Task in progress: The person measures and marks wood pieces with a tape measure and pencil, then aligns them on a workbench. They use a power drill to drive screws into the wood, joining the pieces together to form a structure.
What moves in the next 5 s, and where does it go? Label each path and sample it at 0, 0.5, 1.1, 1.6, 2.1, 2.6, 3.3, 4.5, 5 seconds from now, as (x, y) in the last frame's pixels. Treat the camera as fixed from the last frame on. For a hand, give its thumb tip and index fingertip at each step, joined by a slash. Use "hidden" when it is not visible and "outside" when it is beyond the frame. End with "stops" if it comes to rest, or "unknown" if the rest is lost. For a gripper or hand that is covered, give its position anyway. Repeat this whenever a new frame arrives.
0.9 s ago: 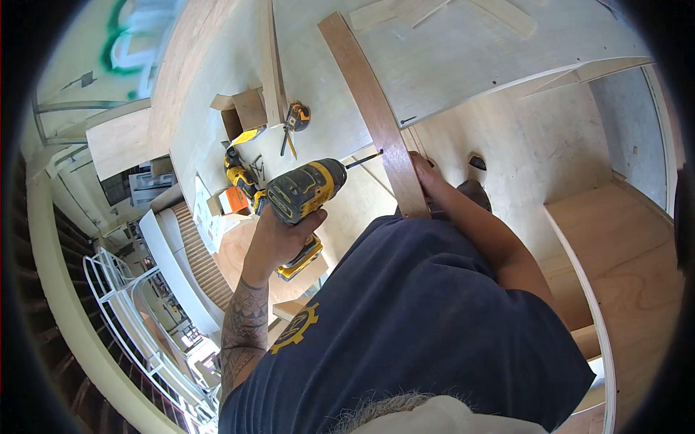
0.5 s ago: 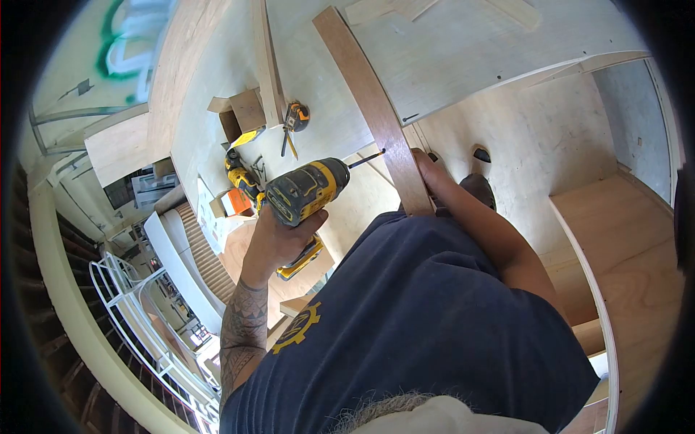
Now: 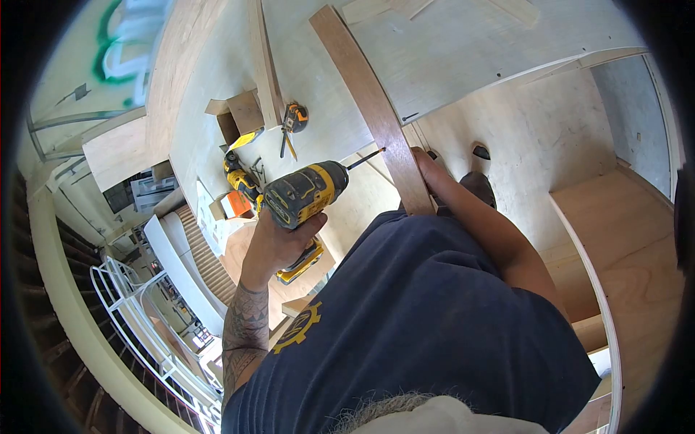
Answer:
yellow and black cordless drill: (302, 199) (303, 198) (301, 185) (296, 185) (301, 191) (256, 194) (255, 214) (290, 193) (309, 174)
long reddish plywood strip: (376, 107) (376, 107) (373, 101) (373, 101) (364, 91) (331, 80) (356, 90) (372, 75) (370, 75)
short pale plywood block: hidden hidden (425, 167) (449, 93) (444, 54) stops
left hand: (322, 216)/(313, 198) (321, 210)/(314, 193) (317, 202)/(308, 185) (312, 200)/(307, 185) (313, 209)/(311, 194) (271, 212)/(269, 194) (275, 230)/(271, 214) (304, 214)/(302, 192) (328, 195)/(321, 173)
right hand: (392, 147)/(386, 159) (393, 148)/(388, 162) (424, 127)/(401, 147) (433, 104)/(458, 73) (385, 168)/(404, 126) (374, 166)/(381, 113) (406, 177)/(410, 132) (426, 156)/(429, 107) (430, 155)/(432, 103)

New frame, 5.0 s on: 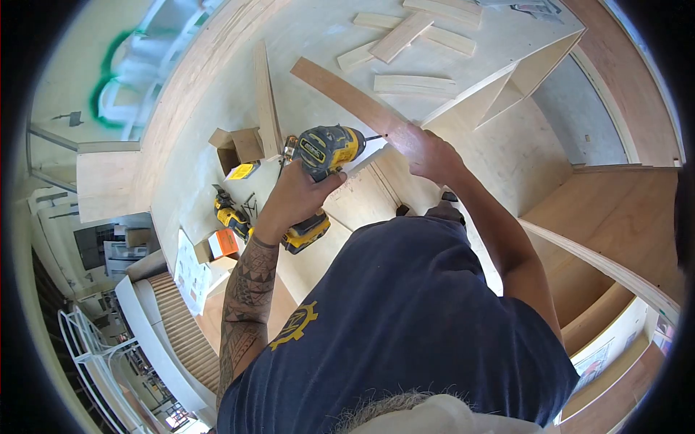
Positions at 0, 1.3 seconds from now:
yellow and black cordless drill: (326, 157) (334, 133)
left hand: (343, 171)/(334, 161) (348, 149)/(334, 144)

